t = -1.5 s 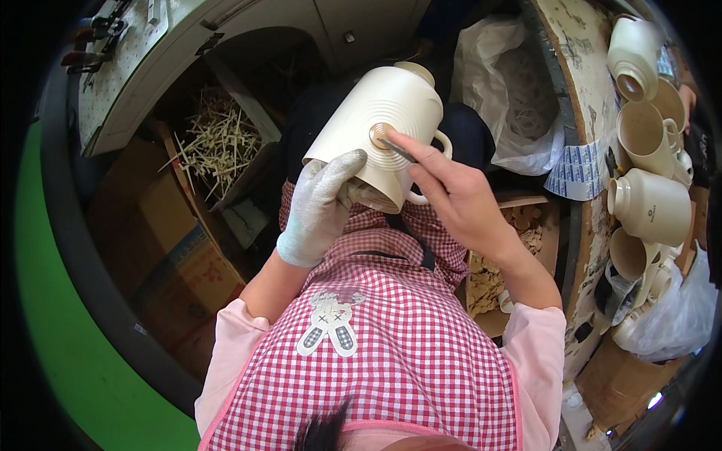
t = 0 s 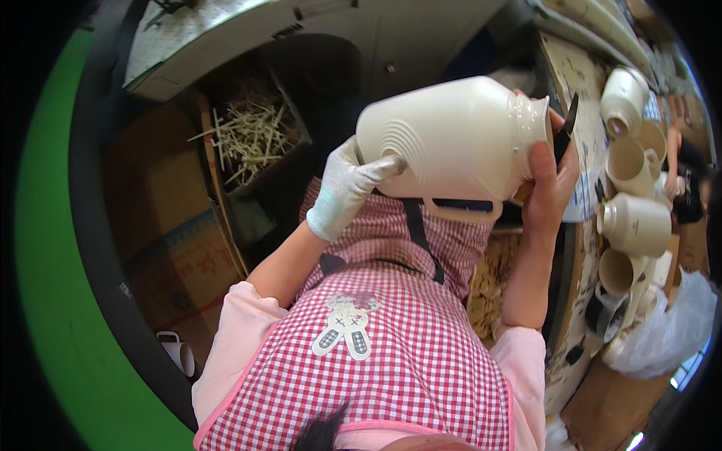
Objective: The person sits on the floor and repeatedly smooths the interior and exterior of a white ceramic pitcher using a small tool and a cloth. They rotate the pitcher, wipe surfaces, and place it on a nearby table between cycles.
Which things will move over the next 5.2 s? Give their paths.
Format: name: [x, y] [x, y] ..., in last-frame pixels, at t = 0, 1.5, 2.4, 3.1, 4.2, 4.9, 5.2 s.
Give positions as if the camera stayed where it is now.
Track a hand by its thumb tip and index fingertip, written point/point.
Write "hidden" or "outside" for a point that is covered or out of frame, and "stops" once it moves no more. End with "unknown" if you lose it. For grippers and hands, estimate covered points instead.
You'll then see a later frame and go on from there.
cream pitcher with handle: [451, 147] hidden hidden outside stops
cream pitcher with handle: [176, 355] hidden hidden [424, 220] [330, 183] [327, 195] [321, 204]
small knife with black and yellow handle: [565, 133] [468, 186] [404, 212] [477, 166] [400, 204] [422, 266] [427, 282]
thin cream plastic sprue: hidden hidden hidden [425, 210] [328, 250] [400, 263] [391, 278]
left hand: [395, 150]/[388, 133] [126, 30]/[122, 23] [163, 327]/[162, 325] [359, 207]/[336, 163] [335, 247]/[332, 218] [388, 255]/[389, 239] [377, 263]/[381, 249]
right hand: [539, 151]/[537, 109] [480, 138]/[456, 141] [396, 190]/[395, 176] [469, 174]/[467, 165] [425, 223]/[423, 192] [401, 229]/[409, 227] [398, 250]/[411, 284]

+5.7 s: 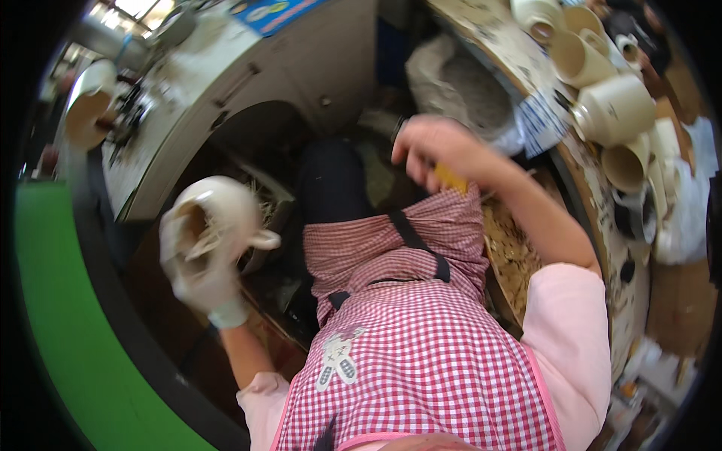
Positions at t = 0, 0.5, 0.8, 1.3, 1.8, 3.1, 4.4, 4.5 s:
cream pitcher with handle: [214, 225] [175, 223] [265, 209] [321, 176] [344, 194] [363, 174] [383, 174] [382, 174]
small knife with black and yellow handle: [434, 166] [489, 114] [481, 130] [477, 141] [479, 153] [462, 161] [379, 209] [378, 210]
translucent plastic ring: hidden hidden hidden [467, 155] [447, 169] [425, 162] hidden hidden
left hand: [220, 229]/[187, 222] [130, 245]/[106, 244] [227, 213]/[190, 201] [331, 207]/[262, 159] [367, 217]/[318, 165] [406, 209]/[386, 144] [405, 217]/[343, 142] [403, 216]/[340, 143]
right hand: [418, 133]/[416, 156] [482, 114]/[489, 115] [478, 133]/[485, 126] [469, 144]/[466, 141] [457, 162]/[464, 157] [430, 169]/[411, 154] [397, 211]/[382, 193] [397, 212]/[382, 193]

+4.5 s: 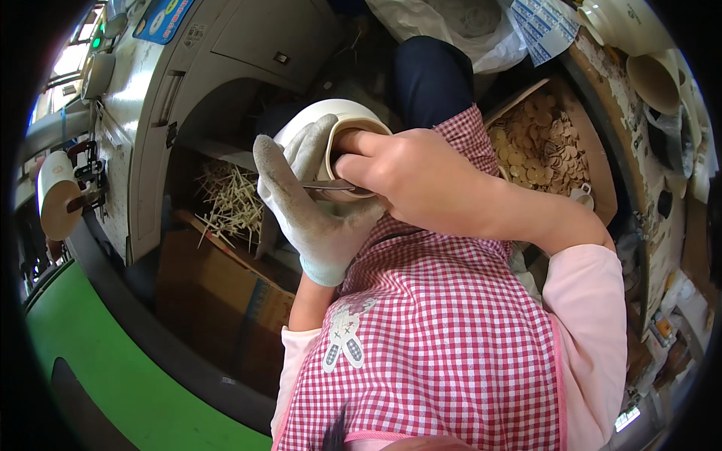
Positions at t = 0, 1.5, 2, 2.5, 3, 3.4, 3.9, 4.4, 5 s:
cream pitcher with handle: [331, 147] [354, 149] [325, 130] [349, 117] [338, 120] [338, 125] [343, 130] [328, 123] [330, 117]
small knife with black and yellow handle: [344, 186] [455, 76] [531, 128] [537, 125] [408, 131] [398, 135] [410, 120] [377, 100] [402, 86]
tan round disc: hidden hidden hidden [501, 112] [368, 158] [364, 161] [367, 166] [337, 149] [336, 136]
left hand: [380, 181]/[254, 139] [266, 180]/[259, 166] [296, 193]/[304, 165] [320, 169]/[335, 147] [347, 174]/[353, 149] [350, 166]/[348, 147] [348, 173]/[350, 151] [334, 163]/[336, 139] [344, 145]/[336, 129]
right hand: [369, 180]/[342, 165] [410, 92]/[408, 89] [520, 130]/[526, 129] [515, 120]/[504, 111] [374, 157]/[383, 152] [368, 154]/[380, 157] [365, 155]/[388, 138] [339, 143]/[379, 111] [392, 105]/[391, 87]

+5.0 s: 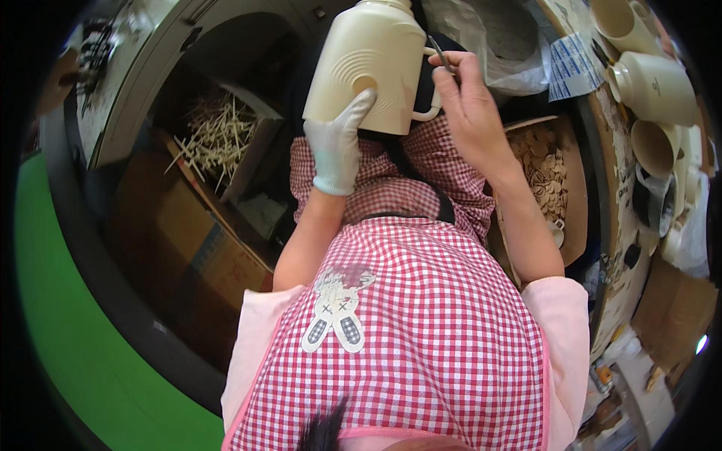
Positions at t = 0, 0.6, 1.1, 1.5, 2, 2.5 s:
cream pitcher with handle: [367, 68] [373, 87] [354, 86] [376, 81] [186, 101] hidden
small knife with black and yellow handle: [447, 64] [461, 74] [473, 84] [483, 92] [286, 20] hidden
tan round disc: [364, 87] [379, 88] [371, 79] [345, 112] [215, 144] hidden
left hand: [370, 98]/[367, 82] [352, 107]/[370, 91] [369, 97]/[374, 88] [333, 119]/[335, 94] [165, 142]/[162, 111] [39, 191]/[33, 195]
right hand: [433, 76]/[435, 63] [414, 118]/[385, 88] [409, 112]/[375, 76] [472, 20]/[452, 22] outside unknown

